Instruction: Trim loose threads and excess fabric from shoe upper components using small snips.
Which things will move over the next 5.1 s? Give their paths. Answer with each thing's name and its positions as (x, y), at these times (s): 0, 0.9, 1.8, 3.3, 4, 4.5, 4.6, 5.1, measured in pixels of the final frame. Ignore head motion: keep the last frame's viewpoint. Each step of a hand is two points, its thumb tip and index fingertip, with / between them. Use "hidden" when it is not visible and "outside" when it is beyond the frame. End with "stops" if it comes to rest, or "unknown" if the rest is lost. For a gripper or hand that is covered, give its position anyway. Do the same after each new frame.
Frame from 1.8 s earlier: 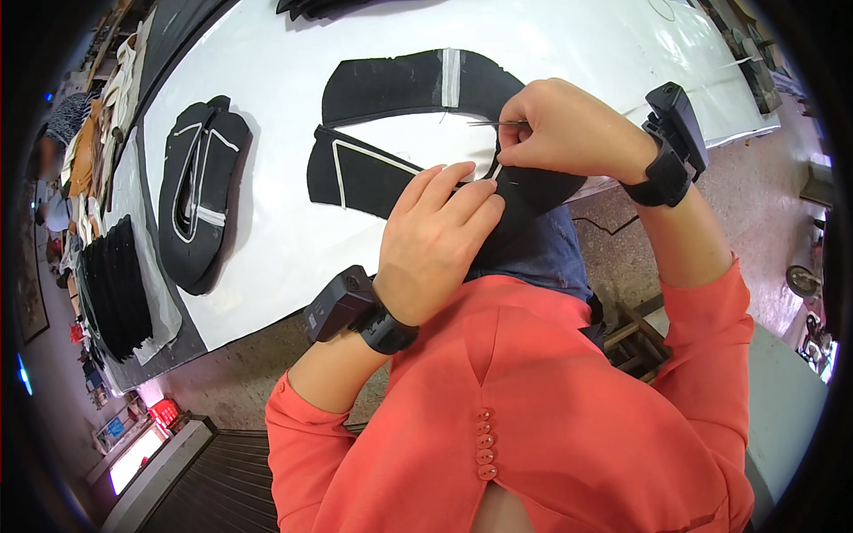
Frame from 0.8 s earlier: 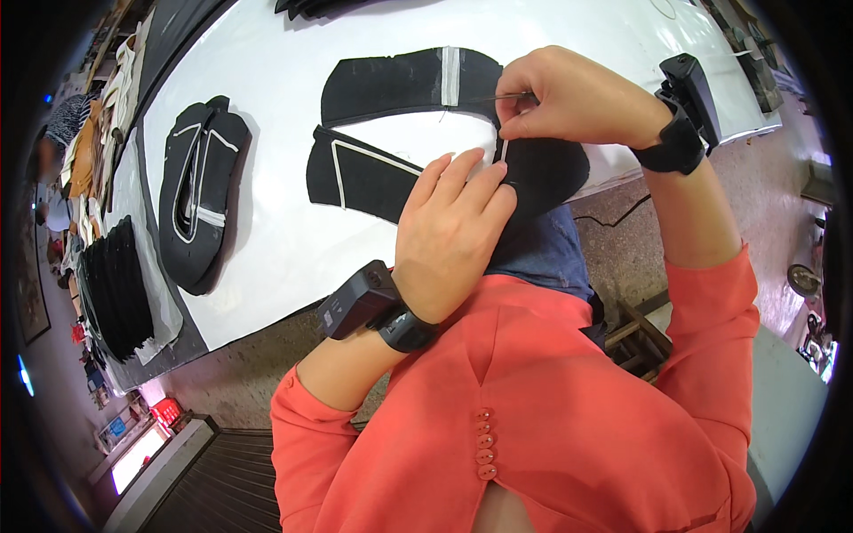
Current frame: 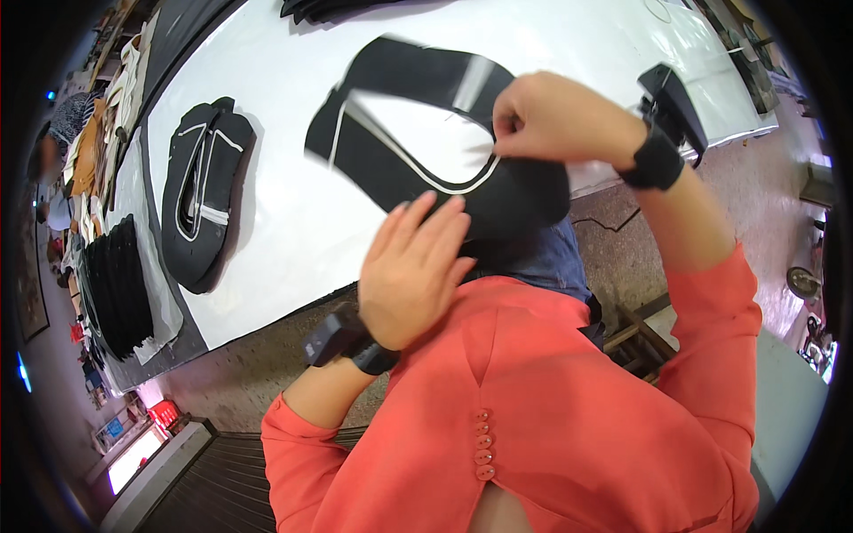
black U-shaped shoe upper: (407, 184) (397, 171) (398, 170) (391, 171) (390, 173) (388, 172) (383, 175) (381, 181)
small metal thread snips: (509, 123) (497, 157) (499, 122) (502, 133) (493, 114) (500, 113) (496, 138) (495, 120)
thin white reinforcing tape: (490, 167) (484, 183) (498, 169) (491, 175) (489, 162) (491, 164) (487, 181) (484, 174)
left hand: (453, 256)/(461, 216) (462, 236)/(478, 216) (480, 222)/(498, 202) (472, 227)/(487, 211) (479, 218)/(493, 201) (477, 227)/(490, 206) (473, 234)/(484, 213) (472, 240)/(481, 221)
right hand: (503, 146)/(512, 137) (505, 176)/(515, 173) (508, 155)/(517, 144) (509, 162)/(521, 154) (502, 149)/(515, 135) (501, 149)/(516, 139) (499, 161)/(515, 155) (498, 151)/(509, 143)

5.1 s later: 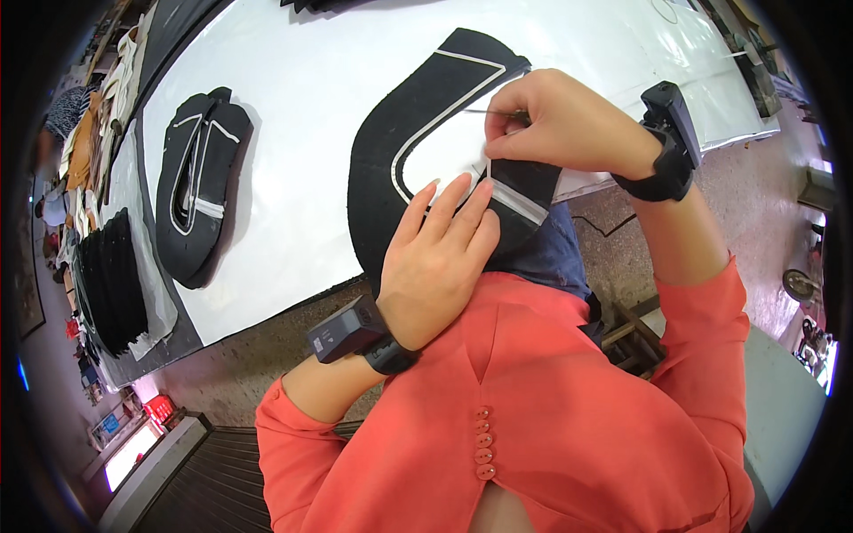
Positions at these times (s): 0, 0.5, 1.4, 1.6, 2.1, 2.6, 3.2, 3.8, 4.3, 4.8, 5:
black U-shaped shoe upper: (382, 173) (383, 171) (372, 186) (373, 184) (371, 184) (373, 181) (372, 179) (365, 171) (364, 171) (396, 254) (361, 188)
small metal thread snips: (501, 113) (505, 113) (520, 125) (536, 105) (532, 100) (534, 90) (550, 205) (577, 160) (571, 149) (564, 143) (521, 181)
thin white reinforcing tape: (489, 168) (499, 160) (500, 165) (512, 152) (517, 137) (525, 122) (543, 145) (560, 147) (540, 146) (492, 143) (492, 143)
left hand: (475, 236)/(484, 216) (484, 226)/(492, 202) (478, 221)/(497, 206) (477, 220)/(496, 204) (499, 192)/(509, 178) (493, 172)/(517, 155) (494, 170)/(527, 147) (476, 164)/(520, 133) (481, 164)/(526, 139) (423, 158)/(444, 110) (312, 181)/(321, 150)
right hand: (504, 145)/(515, 137) (511, 145)/(522, 138) (511, 155)/(522, 148) (528, 133)/(537, 125) (525, 126)/(536, 119) (532, 114)/(541, 106) (576, 187)/(567, 172) (564, 164)/(596, 154) (563, 145)/(592, 143) (543, 153)/(558, 138) (514, 183)/(521, 169)

